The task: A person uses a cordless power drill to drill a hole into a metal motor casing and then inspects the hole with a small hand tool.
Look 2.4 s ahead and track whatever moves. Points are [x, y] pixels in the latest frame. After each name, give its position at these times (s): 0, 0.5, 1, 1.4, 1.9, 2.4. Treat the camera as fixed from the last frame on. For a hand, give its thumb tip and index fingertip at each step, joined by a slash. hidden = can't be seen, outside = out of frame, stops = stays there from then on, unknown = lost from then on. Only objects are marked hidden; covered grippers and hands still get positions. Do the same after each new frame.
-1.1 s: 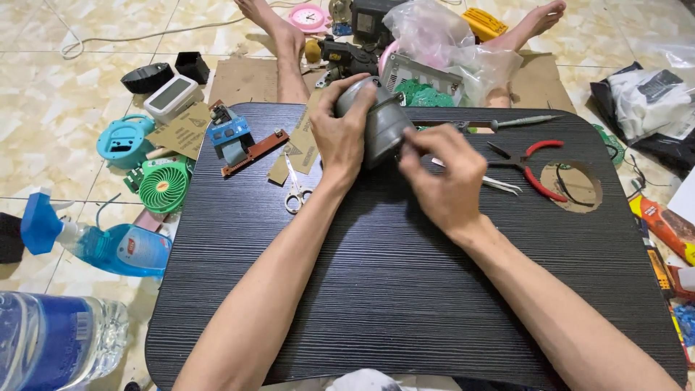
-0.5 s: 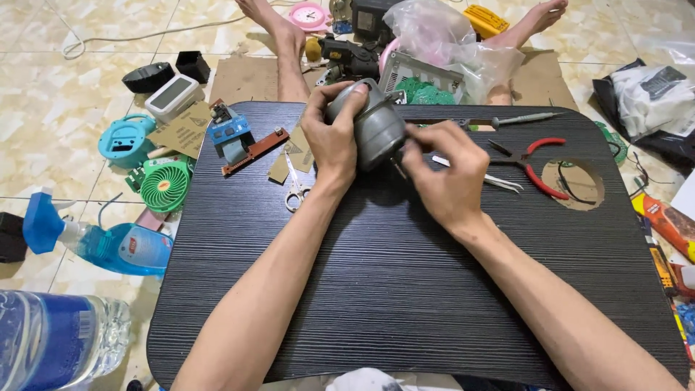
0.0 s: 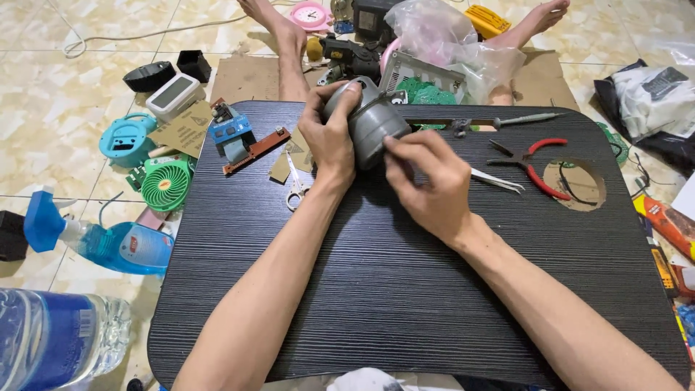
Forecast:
left hand: [362, 87]/[351, 83] [369, 92]/[360, 86] [382, 89]/[373, 85] [383, 95]/[367, 86] [360, 82]/[352, 79] [372, 88]/[362, 79]
right hand: [386, 152]/[382, 144] [411, 139]/[404, 129] [413, 139]/[408, 131] [392, 154]/[389, 144] [403, 143]/[399, 129] [403, 142]/[398, 134]

